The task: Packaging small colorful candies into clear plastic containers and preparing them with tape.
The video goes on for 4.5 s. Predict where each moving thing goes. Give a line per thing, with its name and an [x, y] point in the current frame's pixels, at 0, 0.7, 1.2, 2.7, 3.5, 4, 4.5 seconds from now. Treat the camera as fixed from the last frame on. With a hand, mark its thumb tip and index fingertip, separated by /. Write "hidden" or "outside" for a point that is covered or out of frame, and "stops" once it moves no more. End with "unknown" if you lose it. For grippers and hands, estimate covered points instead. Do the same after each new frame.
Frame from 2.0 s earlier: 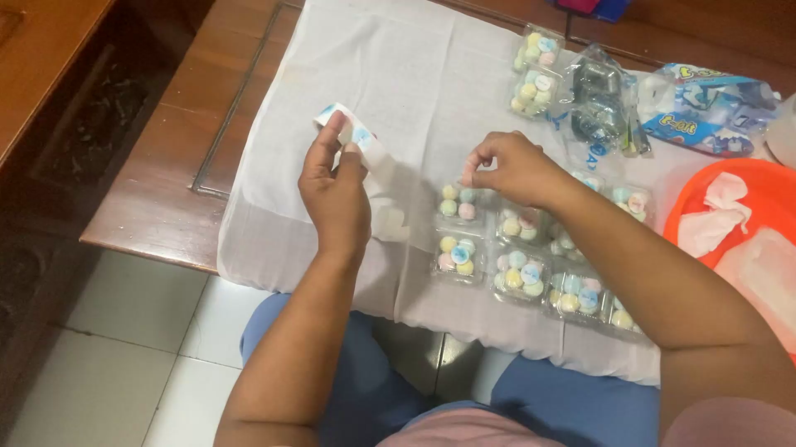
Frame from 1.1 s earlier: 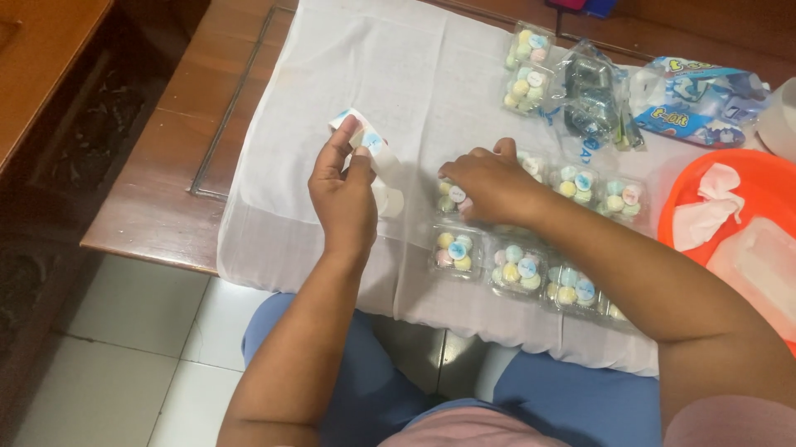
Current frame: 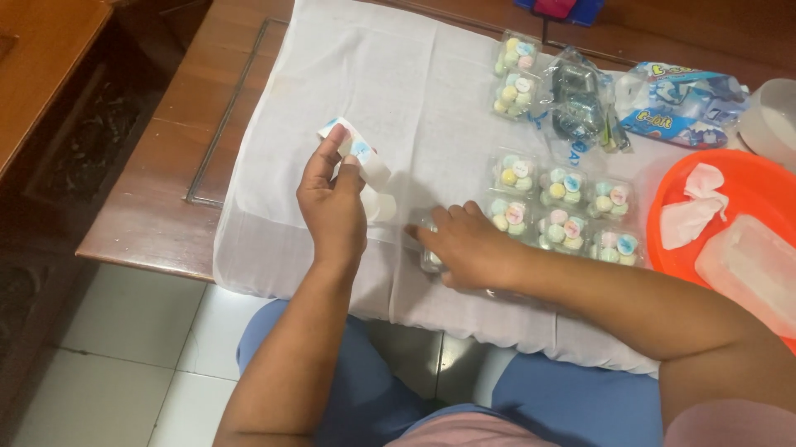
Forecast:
white sticker strip: [364, 158] [360, 155] [362, 160] [428, 187] [392, 168] [396, 175] [398, 175]
clear candy box: [433, 243] [463, 50] [472, 39] stops
clear candy box: [432, 261] [471, 76] hidden hidden hidden hidden hidden
clear candy box: [514, 174] [514, 174] [514, 174] [514, 174] [514, 172] [515, 171] [512, 218]
clear candy box: [509, 217] [509, 217] [509, 217] [509, 217] [509, 217] [509, 217] [504, 233]
left hand: [348, 165]/[335, 127] [349, 162]/[341, 135] [349, 164]/[342, 140] [425, 189]/[414, 158] [380, 167]/[360, 132] [382, 171]/[362, 136] [384, 171]/[366, 135]
right hand: [447, 279]/[422, 235] [469, 79]/[436, 11] [449, 78]/outside [440, 198]/[443, 200] [522, 194]/[508, 133] [516, 195]/[499, 129] [513, 247]/[486, 169]

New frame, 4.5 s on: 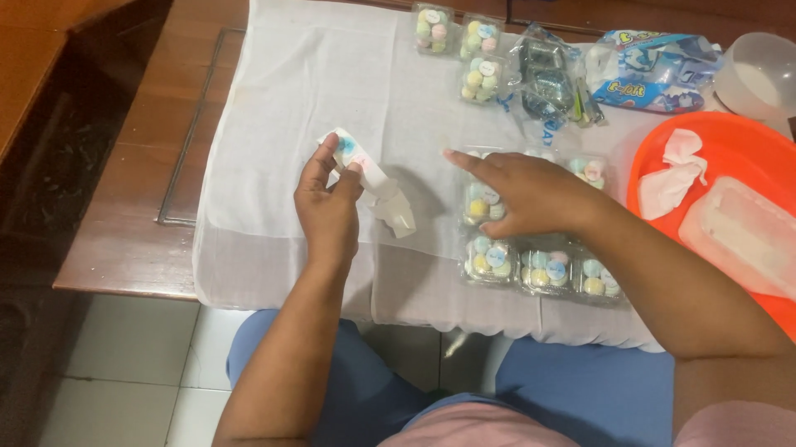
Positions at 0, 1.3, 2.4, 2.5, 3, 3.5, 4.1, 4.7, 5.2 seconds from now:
white sticker strip: [367, 171] [361, 171] [354, 165] [354, 165] [366, 173] [380, 172] [388, 172] [383, 180] [381, 178]
clear candy box: [484, 201] [426, 104] [427, 67] stops
clear candy box: [481, 217] [427, 117] hidden hidden hidden hidden hidden hidden hidden
left hand: [352, 169]/[330, 134] [347, 171]/[329, 137] [342, 168]/[326, 138] [342, 168]/[326, 137] [353, 170]/[331, 136] [368, 175]/[349, 137] [384, 179]/[368, 145] [367, 179]/[347, 147] [366, 176]/[347, 143]
right hand: [489, 230]/[455, 155] [428, 132]/[392, 54] [425, 92]/[407, 19] [420, 79]/[417, 8] [489, 157]/[489, 155] [496, 155]/[498, 153] [412, 196]/[412, 184] [457, 175]/[465, 173] [491, 201]/[492, 200]

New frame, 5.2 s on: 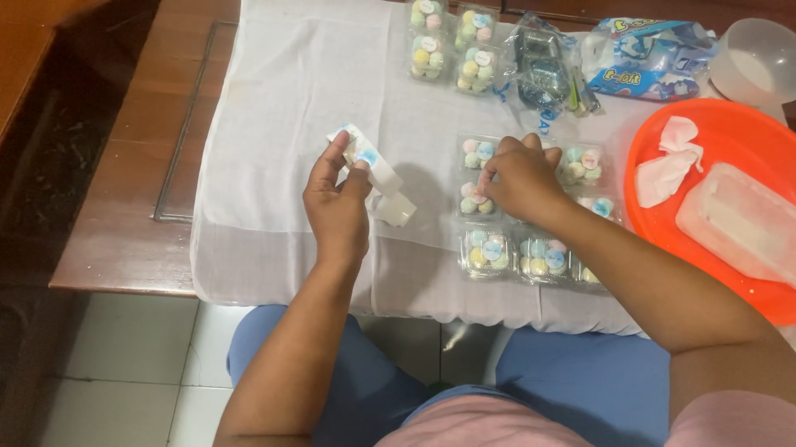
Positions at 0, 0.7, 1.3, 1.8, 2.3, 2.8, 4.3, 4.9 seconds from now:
white sticker strip: [376, 168] [376, 166] [373, 169] [370, 166] [359, 169] [346, 166] [392, 168] [366, 162]
clear candy box: [478, 154] [478, 154] [478, 154] [474, 157] [365, 120] hidden hidden hidden
clear candy box: [485, 251] [479, 254] [479, 151] [475, 143] [362, 107] [384, 18] stops
left hand: [360, 167]/[341, 133] [359, 166]/[339, 131] [357, 168]/[339, 133] [353, 167]/[335, 133] [344, 167]/[326, 133] [335, 172]/[322, 142] [393, 179]/[385, 150] [353, 167]/[335, 136]
right hand: [487, 191]/[488, 190] [493, 283]/[464, 225] [487, 178]/[467, 120] [479, 171]/[461, 116] [375, 130]/[338, 84] [390, 40]/outside [405, 177]/[409, 181] [495, 188]/[493, 190]

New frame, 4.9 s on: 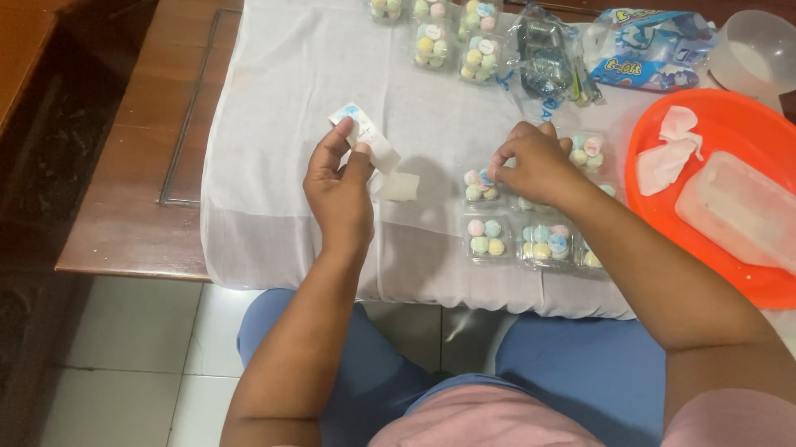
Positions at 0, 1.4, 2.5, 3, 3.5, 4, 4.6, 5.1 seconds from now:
white sticker strip: [374, 145] [380, 151] [344, 139] [348, 136] [349, 136] [350, 140] [399, 181] [424, 188]
clear candy box: [488, 238] [485, 243] [369, 78] [370, 56] [377, 55] [387, 46] stops
left hand: [361, 150]/[344, 120] [365, 150]/[347, 119] [330, 143]/[310, 117] [337, 143]/[324, 117] [340, 143]/[327, 117] [341, 145]/[328, 118] [381, 165]/[366, 131] [423, 198]/[423, 162]
right hand: [499, 174]/[497, 176] [493, 277]/[483, 223] [388, 101]/[351, 41] [374, 78]/[350, 37] [374, 75]/[364, 40] [349, 10]/[353, 6] [430, 225]/[419, 175] [436, 207]/[441, 211]

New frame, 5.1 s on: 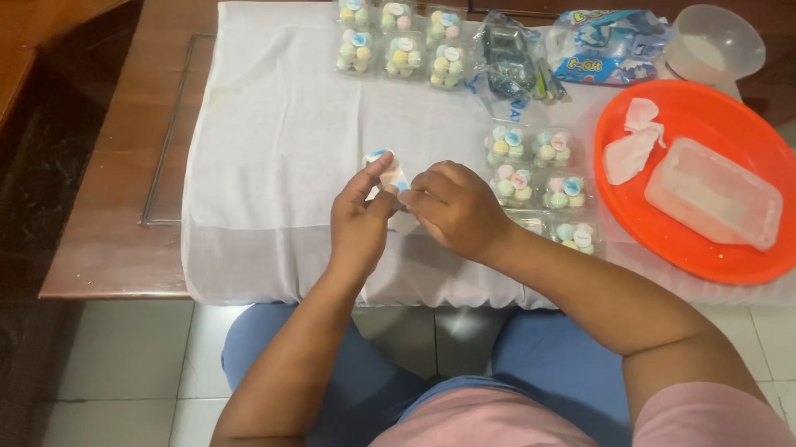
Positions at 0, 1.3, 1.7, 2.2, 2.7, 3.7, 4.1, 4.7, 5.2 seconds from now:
white sticker strip: [393, 180] [381, 179] [380, 179] [379, 178] [379, 178] [354, 185] [331, 183] [326, 172] [350, 169]
clear candy box: [506, 143] [507, 142] [504, 136] [511, 126] [515, 184] [359, 59] [303, 15] [309, 4] [319, 18]
left hand: [393, 190]/[391, 156] [363, 173]/[351, 138] [361, 174]/[349, 138] [365, 177]/[357, 143] [361, 174]/[349, 138] [340, 183]/[326, 146] [323, 194]/[318, 166] [321, 184]/[315, 155] [345, 175]/[325, 140]
right hand: [405, 197]/[410, 200] [515, 157]/[493, 95] [504, 154]/[483, 92] [512, 154]/[481, 78] [526, 211]/[491, 142] [409, 89]/outside [314, 45]/outside [306, 43]/outside [496, 108]/[496, 103]

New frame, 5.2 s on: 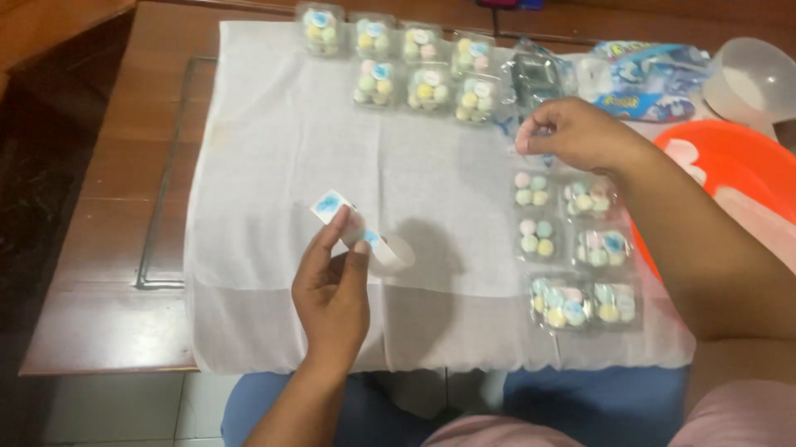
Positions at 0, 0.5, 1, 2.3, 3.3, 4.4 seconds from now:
white sticker strip: [367, 236] [410, 253] [418, 256] [411, 253] [418, 256] [407, 254]
clear candy box: [532, 190] [532, 190] [532, 190] [532, 190] [532, 190] [533, 209]
clear candy box: [536, 238] [536, 238] [536, 238] [536, 238] [496, 250] [531, 194]
left hand: [360, 242]/[339, 204] [401, 257]/[393, 220] [411, 259]/[402, 221] [401, 252]/[378, 216] [405, 257]/[387, 220] [396, 255]/[375, 217]
right hand: [520, 154]/[520, 147] [542, 186]/[540, 187] [533, 193]/[541, 169] [559, 226]/[562, 220] [505, 248]/[507, 233] [549, 223]/[511, 168]

